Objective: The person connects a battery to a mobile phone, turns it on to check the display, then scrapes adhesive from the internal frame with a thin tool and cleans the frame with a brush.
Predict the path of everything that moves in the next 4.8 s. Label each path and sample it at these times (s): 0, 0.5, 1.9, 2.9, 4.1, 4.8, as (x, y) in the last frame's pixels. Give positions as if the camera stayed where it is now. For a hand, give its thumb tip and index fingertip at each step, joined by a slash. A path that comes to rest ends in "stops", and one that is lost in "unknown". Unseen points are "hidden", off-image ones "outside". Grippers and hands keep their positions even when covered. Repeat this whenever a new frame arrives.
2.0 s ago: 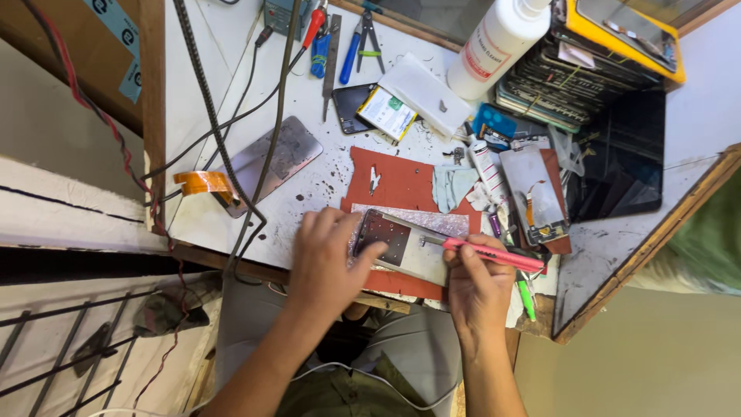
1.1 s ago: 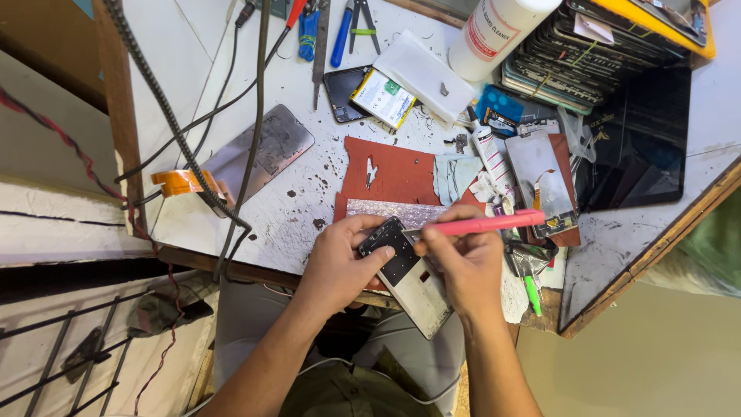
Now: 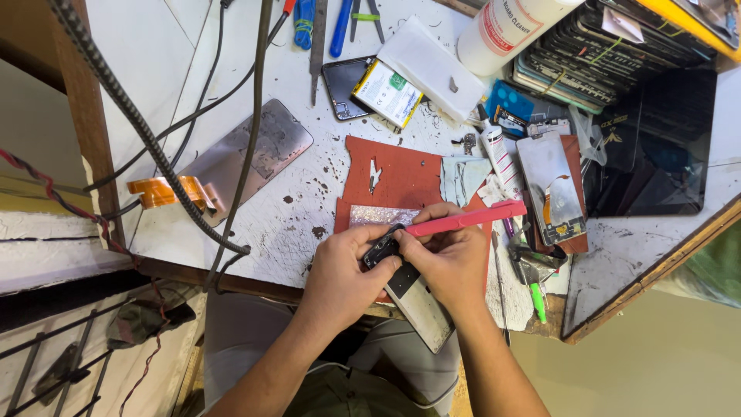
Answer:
silver and black phone frame: (410, 290) (409, 289) (409, 289) (412, 288) (419, 251) (411, 249)
pink-handled craft knife: (463, 220) (479, 217) (472, 217) (486, 208) (528, 262) (435, 236)
left hand: (397, 260)/(392, 230) (395, 259)/(391, 229) (395, 260)/(394, 232) (398, 261)/(395, 232) (402, 294)/(372, 199) (400, 298)/(357, 221)
right hand: (400, 235)/(416, 223) (415, 228)/(434, 217) (408, 235)/(431, 219) (423, 222)/(444, 210) (463, 259)/(479, 247) (377, 249)/(385, 237)

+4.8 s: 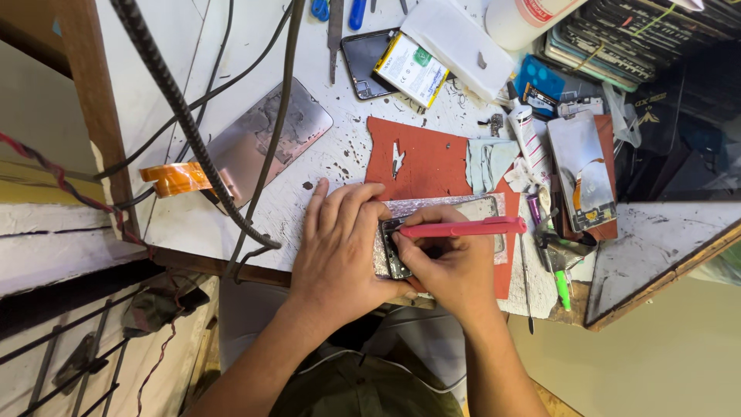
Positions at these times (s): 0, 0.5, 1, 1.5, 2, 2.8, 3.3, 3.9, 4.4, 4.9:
pink-handled craft knife: (461, 228) (451, 211) (468, 227) (468, 227) (470, 230) (501, 235) (474, 233) (477, 233) (381, 264) (405, 253)
left hand: (425, 292)/(382, 212) (418, 290)/(383, 212) (412, 287)/(382, 215) (409, 288)/(381, 215) (412, 290)/(381, 214) (411, 293)/(381, 215) (420, 294)/(382, 215) (416, 286)/(382, 216) (396, 251)/(381, 208) (409, 267)/(385, 214)
right hand: (400, 241)/(409, 228) (401, 230)/(408, 218) (402, 229)/(415, 220) (403, 226)/(416, 221) (403, 229)/(417, 224) (427, 228)/(444, 219) (410, 232)/(420, 219) (418, 226)/(425, 221) (388, 245)/(393, 227) (415, 235)/(417, 224)

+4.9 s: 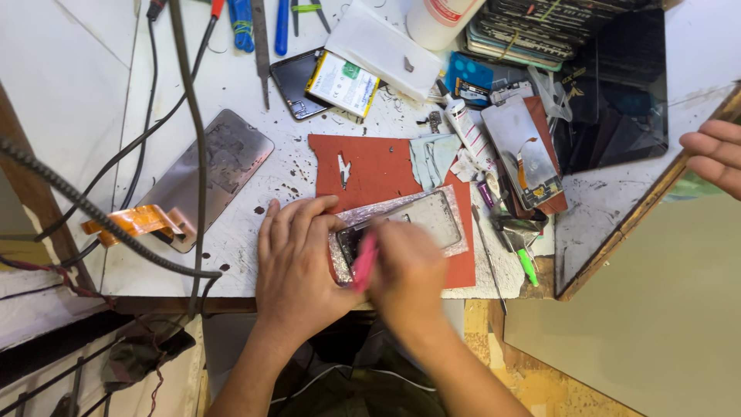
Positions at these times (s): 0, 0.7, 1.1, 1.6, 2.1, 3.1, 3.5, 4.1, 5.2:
pink-handled craft knife: (365, 259) (336, 275) (500, 191) (424, 214) (355, 251) (542, 181) (497, 178) stops
green and white toothbrush: (522, 255) (522, 255) (522, 255) (522, 255) (522, 255) (522, 255) (522, 255) (539, 261) (402, 265)
left hand: (371, 272)/(337, 225) (360, 261)/(341, 220) (375, 287)/(342, 227) (374, 288)/(342, 228) (370, 280)/(338, 226) (372, 287)/(344, 223) stops
right hand: (371, 240)/(370, 230) (350, 250)/(351, 230) (454, 191)/(458, 183) (393, 216)/(395, 210) (374, 238)/(373, 218) (488, 190)/(498, 176) (525, 226)/(541, 211) (535, 268)/(555, 248) (425, 278)/(411, 256)

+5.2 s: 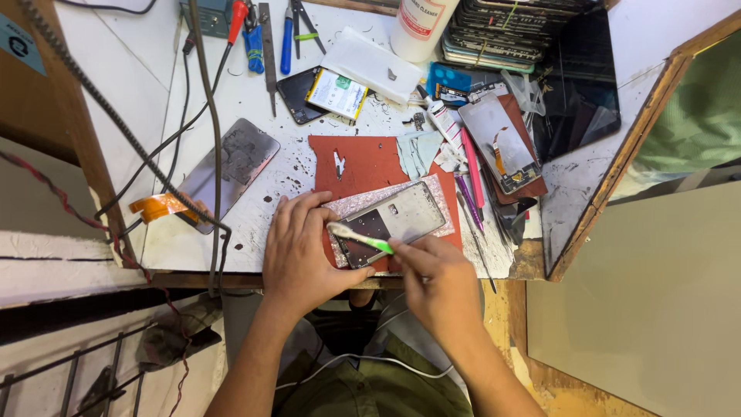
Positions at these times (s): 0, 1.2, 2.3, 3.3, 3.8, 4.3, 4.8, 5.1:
silver and black phone frame: (389, 226) (392, 227) (393, 226) (387, 224) (397, 223) (381, 220) (376, 216) (386, 217)
pink-handled craft knife: (472, 170) (472, 170) (472, 170) (472, 170) (472, 170) (468, 169) (522, 278) (463, 317)
green and white toothbrush: (388, 247) (384, 257) (413, 239) (491, 278) (548, 181) (527, 188) stops
left hand: (367, 268)/(333, 218) (371, 268)/(336, 221) (368, 268)/(336, 218) (367, 267)/(336, 218) (380, 271)/(335, 197) (422, 239)/(402, 181) (412, 230)/(393, 187) (420, 228)/(394, 175)
right hand: (410, 258)/(396, 238) (401, 272)/(393, 260) (437, 249)/(434, 238) (504, 288)/(505, 281) (544, 207)/(552, 186) (473, 187)/(480, 178) (501, 267)/(513, 271) (449, 307)/(459, 303)

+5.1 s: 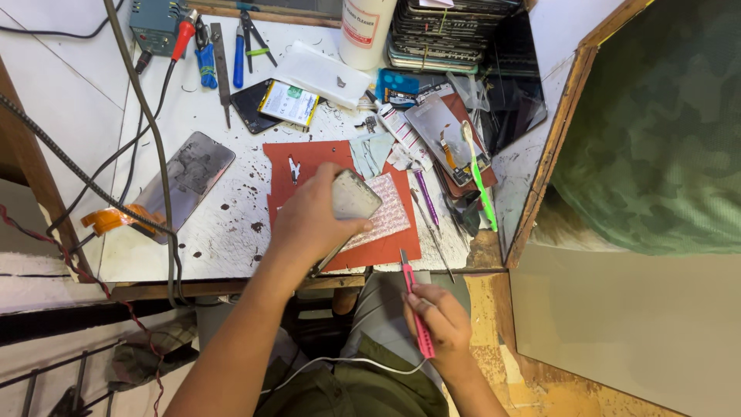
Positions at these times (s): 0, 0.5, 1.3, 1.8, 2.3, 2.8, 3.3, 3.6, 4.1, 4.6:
silver and black phone frame: (336, 220) (309, 240) (322, 267) (339, 275) (344, 273) (347, 273) (357, 278) (359, 292) (356, 298) (353, 298)
pink-handled craft knife: (417, 310) (452, 292) (440, 237) (474, 276) (505, 292) (627, 330) (411, 236) (370, 218) (370, 214) (379, 236)
left hand: (368, 227)/(339, 178) (303, 207)/(310, 194) (309, 237)/(312, 221) (320, 244)/(323, 227) (325, 245)/(325, 228) (329, 246)/(329, 233) (333, 250)/(339, 244) (338, 256)/(344, 255) stops
right hand: (405, 302)/(412, 297) (443, 280)/(446, 285) (428, 234)/(436, 231) (432, 246)/(445, 228) (442, 247)/(491, 222) (665, 344)/(605, 303) (366, 243)/(369, 232) (330, 250)/(333, 238) (332, 253)/(338, 239) (333, 249)/(342, 242)

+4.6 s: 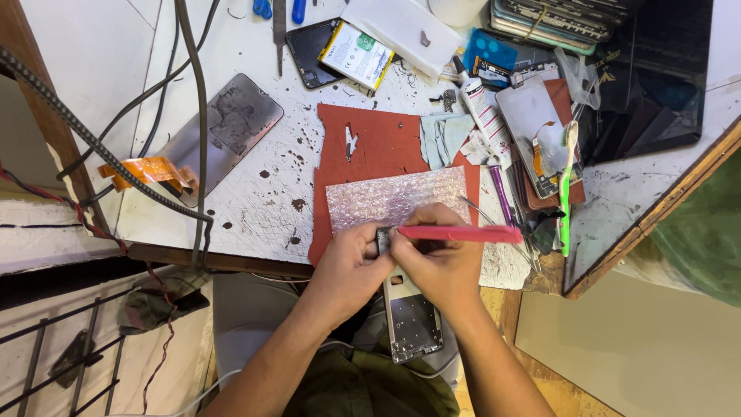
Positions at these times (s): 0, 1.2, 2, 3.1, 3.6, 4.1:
silver and black phone frame: (409, 294) (410, 293) (404, 289) (398, 283) stops
pink-handled craft knife: (456, 234) (467, 240) (460, 260) (433, 298) (462, 267) (452, 282)
left hand: (401, 248)/(408, 244) (402, 249)/(405, 246) (397, 249)/(397, 249) (392, 256)/(397, 233) stops
right hand: (397, 234)/(409, 229) (397, 240)/(412, 234) (395, 239)/(407, 235) (377, 254)/(384, 246) (395, 241)/(408, 242) (398, 237)/(409, 240)

